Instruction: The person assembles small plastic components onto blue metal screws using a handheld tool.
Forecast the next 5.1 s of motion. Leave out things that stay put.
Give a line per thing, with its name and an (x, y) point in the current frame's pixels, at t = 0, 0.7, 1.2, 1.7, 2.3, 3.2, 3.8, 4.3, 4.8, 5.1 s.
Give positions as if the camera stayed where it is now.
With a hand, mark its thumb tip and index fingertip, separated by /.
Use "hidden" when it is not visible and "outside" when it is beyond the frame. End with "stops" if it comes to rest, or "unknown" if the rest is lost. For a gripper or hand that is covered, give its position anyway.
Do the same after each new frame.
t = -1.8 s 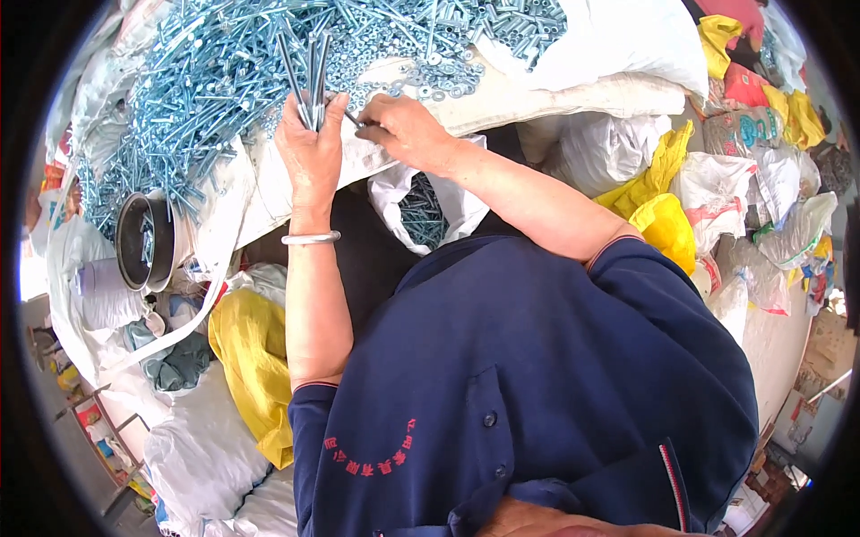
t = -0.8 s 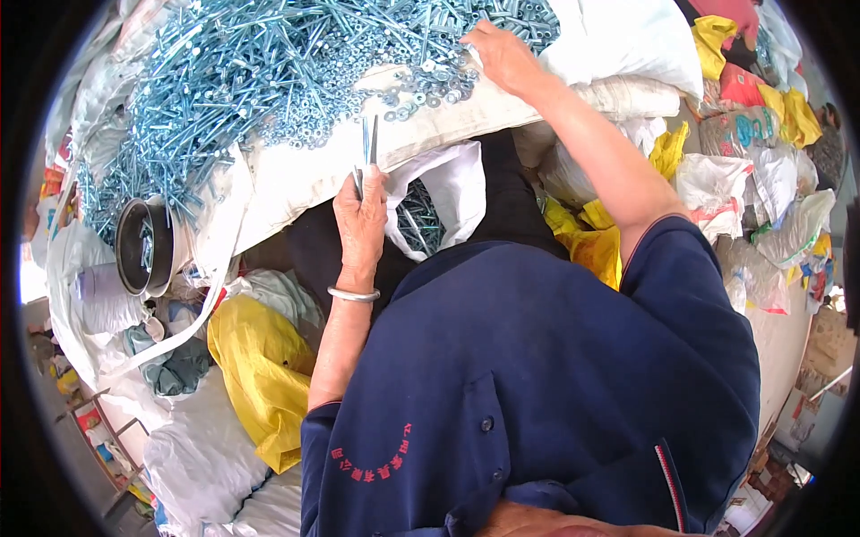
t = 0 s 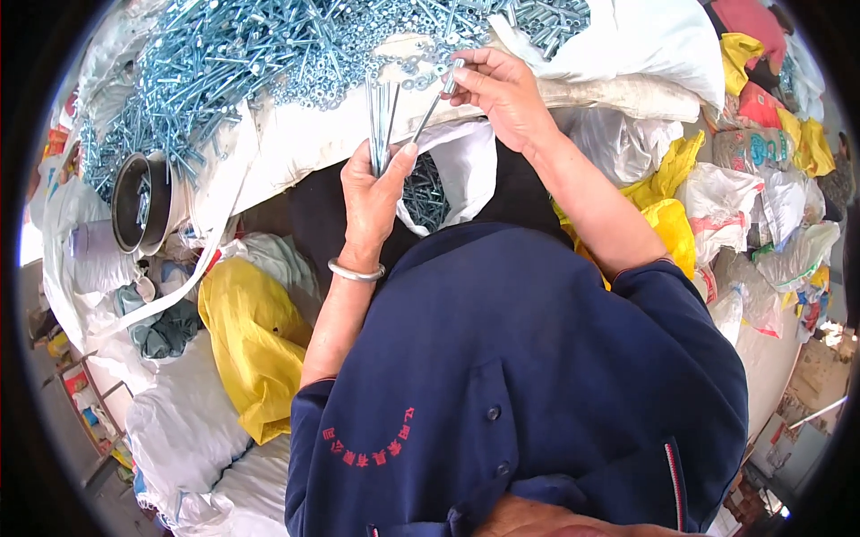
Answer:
bunch of long blue metal screws: (380, 128) (373, 145) (324, 142) (330, 136) (333, 138) (339, 134) (342, 136) (342, 140) (403, 148) (431, 134)
long blue metal screw: (426, 118) (417, 142) (351, 164) (357, 157) (363, 144) (372, 143) (378, 131) (377, 139) (432, 169) (467, 163)
short metal sleeve: (453, 77) (414, 149) (348, 179) (353, 172) (360, 158) (368, 159) (375, 140) (374, 150) hidden hidden
left hand: (412, 149)/(404, 160) (403, 166)/(396, 176) (332, 165)/(341, 185) (335, 162)/(349, 169) (351, 155)/(356, 163) (354, 148)/(363, 156) (368, 150)/(368, 158) (366, 149)/(370, 155) (418, 161)/(415, 175) (445, 146)/(442, 164)
right hand: (461, 72)/(449, 61) (432, 119)/(424, 109) (410, 64)/(412, 58) (377, 82)/(372, 77) (386, 96)/(381, 88) (400, 57)/(399, 49) (394, 101)/(382, 88) (396, 111)/(395, 93) (448, 147)/(444, 138) (488, 149)/(484, 140)

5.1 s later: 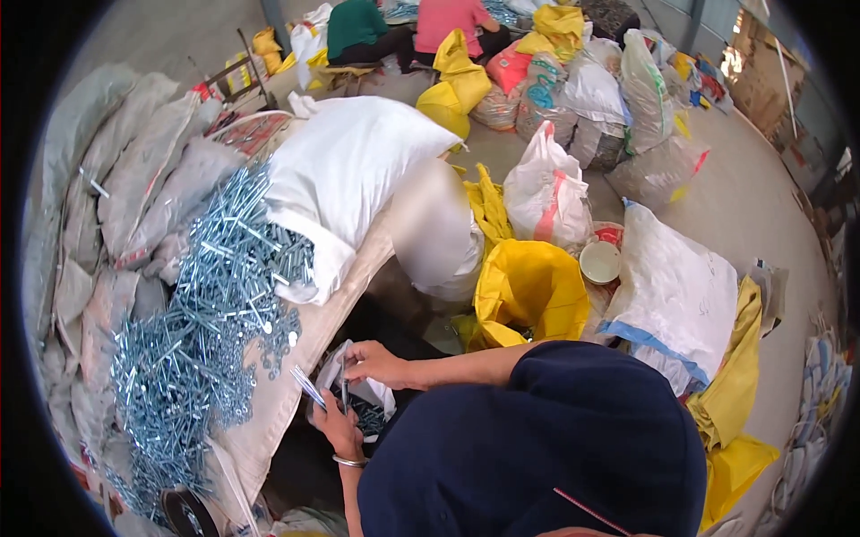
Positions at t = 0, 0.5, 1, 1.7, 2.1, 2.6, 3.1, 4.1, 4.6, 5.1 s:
bunch of long blue metal screws: (310, 389) (328, 361) (334, 356) (312, 397) (307, 415) (304, 417) (303, 421) (308, 420) (312, 418) (301, 419)
long blue metal screw: (344, 388) (354, 357) (355, 360) (354, 426) (355, 435) (354, 437) (355, 440) (358, 439) (356, 439) (344, 427)
left hand: (323, 389)/(334, 400) (338, 363)/(353, 369) (345, 359)/(363, 364) (330, 404)/(339, 406) (331, 419)/(330, 425) (332, 423)/(330, 428) (331, 425)/(327, 429) (334, 422)/(333, 433) (331, 425)/(336, 423) (323, 412)/(320, 421)
right hand: (343, 371)/(339, 366) (360, 366)/(361, 366) (364, 370)/(362, 373) (365, 436)/(368, 439) (345, 428)/(357, 435) (342, 414)/(352, 434) (341, 409)/(350, 433) (366, 445)/(377, 450) (367, 446)/(380, 440) (356, 433)/(361, 425)

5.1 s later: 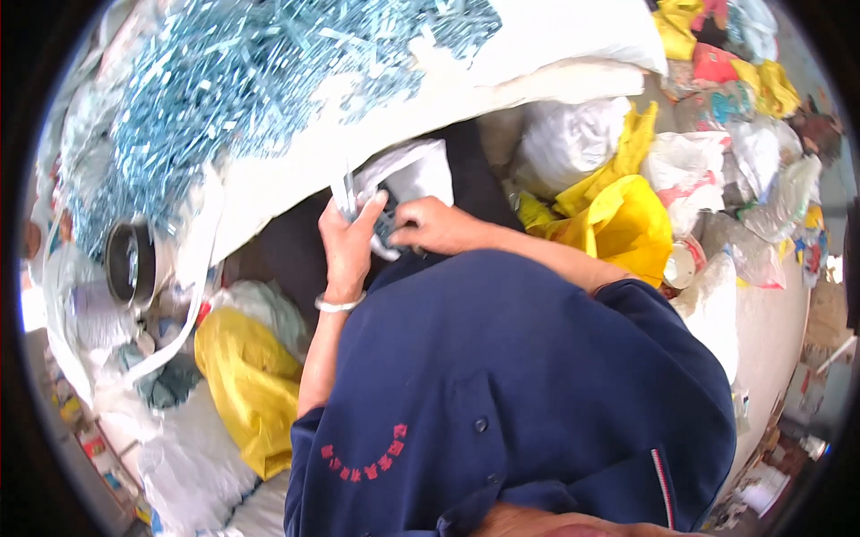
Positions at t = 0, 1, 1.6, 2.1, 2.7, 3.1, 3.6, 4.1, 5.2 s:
bunch of long blue metal screws: (345, 192) (353, 188) (343, 189) (340, 185) (330, 200) (335, 211) (336, 211) (346, 209) (342, 207)
long blue metal screw: hidden hidden hidden hidden hidden hidden (346, 199) (360, 195) (374, 181)
left hand: (378, 198)/(366, 206) (373, 206)/(378, 205) (367, 204)/(368, 213) (377, 200)/(365, 208) (349, 199)/(358, 200) (347, 217)/(362, 211) (352, 221)/(363, 221) (357, 223)/(369, 225) (372, 214)/(373, 221)
right hand: (393, 242)/(402, 237) (391, 256)/(402, 252) (388, 250)/(395, 251) (389, 244)/(394, 238) (399, 234)/(406, 222) (458, 58)/(450, 57) (467, 50)/(460, 48) (467, 55)/(465, 55) (387, 140)/(384, 131)

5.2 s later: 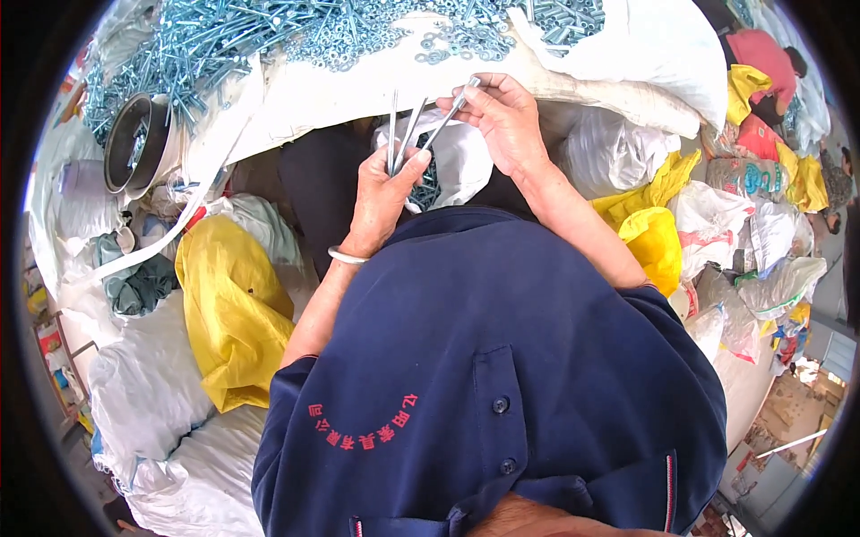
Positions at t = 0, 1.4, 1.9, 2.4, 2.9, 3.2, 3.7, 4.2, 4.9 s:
bunch of long blue metal screws: (398, 138) (343, 103) (342, 104) (342, 103) (346, 101) (349, 102) (356, 105) stops
long blue metal screw: (442, 124) (366, 116) (365, 116) (367, 116) (374, 111) (377, 111) (387, 107) stops
short metal sleeve: (465, 94) (361, 136) (360, 135) (360, 135) (367, 130) (371, 129) (382, 127) stops
left hand: (428, 156)/(424, 163) (345, 122)/(369, 137) (347, 121)/(370, 135) (349, 120)/(370, 134) (355, 119)/(375, 131) (360, 119)/(379, 130) (373, 116)/(387, 127) stops
right hand: (473, 88)/(469, 78) (425, 34)/(418, 27) (414, 41)/(411, 36) (416, 33)/(413, 26) (417, 37)/(418, 30) (436, 40)/(421, 39) (401, 73)/(395, 59) (410, 76)/(396, 66) (445, 27)/(438, 22)

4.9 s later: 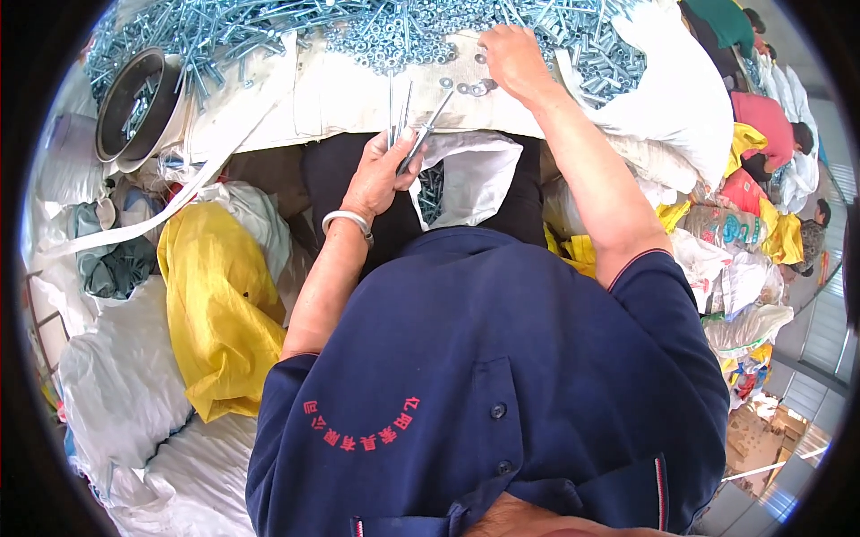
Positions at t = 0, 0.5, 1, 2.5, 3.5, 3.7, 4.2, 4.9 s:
bunch of long blue metal screws: (398, 115) (397, 117) (400, 120) (433, 19) stops
long blue metal screw: (426, 129) (428, 129) (440, 119) (441, 66) hidden hidden hidden hidden
left hand: (410, 130)/(422, 147) (413, 131)/(421, 147) (420, 140)/(422, 151) (452, 46)/(441, 41) (459, 40)/(428, 40) (458, 42)/(426, 43) (455, 37)/(426, 40) (462, 40)/(429, 44)
right hand: (492, 53)/(485, 46) (461, 90)/(451, 79) (462, 99)/(455, 92) (427, 73)/(426, 57) (469, 35)/(454, 18) (470, 37)/(454, 20) (468, 38)/(450, 22) (475, 42)/(454, 29)

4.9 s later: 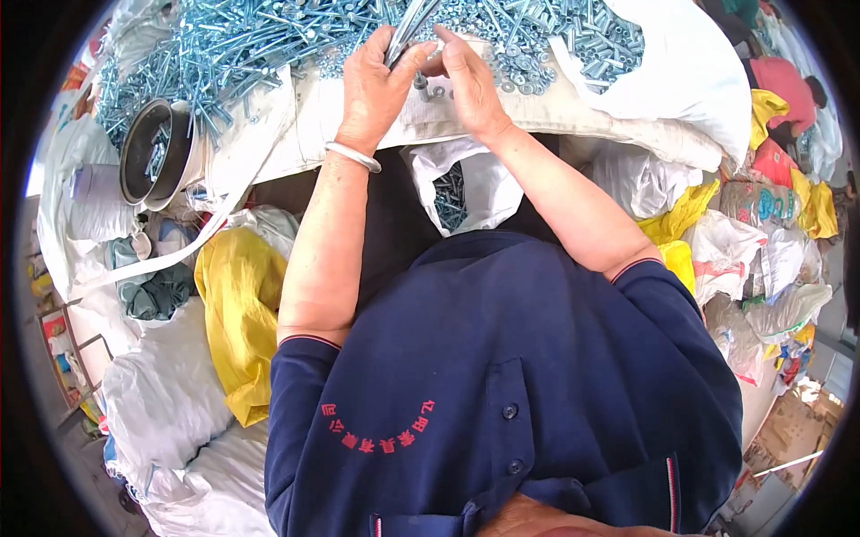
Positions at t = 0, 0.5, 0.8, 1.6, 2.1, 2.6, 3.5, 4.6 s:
bunch of long blue metal screws: (406, 32) (431, 22) (388, 27) (422, 111) (416, 121) (435, 122) (416, 117) (377, 126)
long blue metal screw: hidden hidden (449, 104) (446, 164) hidden hidden hidden hidden
long blue metal screw: hidden hidden hidden hidden (442, 116) (476, 116) (469, 123) (410, 141)
short metal sleeve: hidden hidden hidden hidden hidden (538, 64) (503, 103) (402, 158)
left hand: (439, 47)/(409, 57) (440, 48)/(418, 52) (416, 46)/(419, 60) (441, 134)/(420, 143) (426, 133)/(415, 152) (461, 137)/(443, 150) (449, 144)/(407, 161) (393, 141)/(396, 150)
right hand: (454, 46)/(437, 35) (435, 77)/(429, 72) (445, 90)/(439, 105) (434, 176)/(448, 171) (593, 73)/(588, 73) (550, 61)/(533, 43) (505, 100)/(488, 102) (458, 60)/(459, 53)

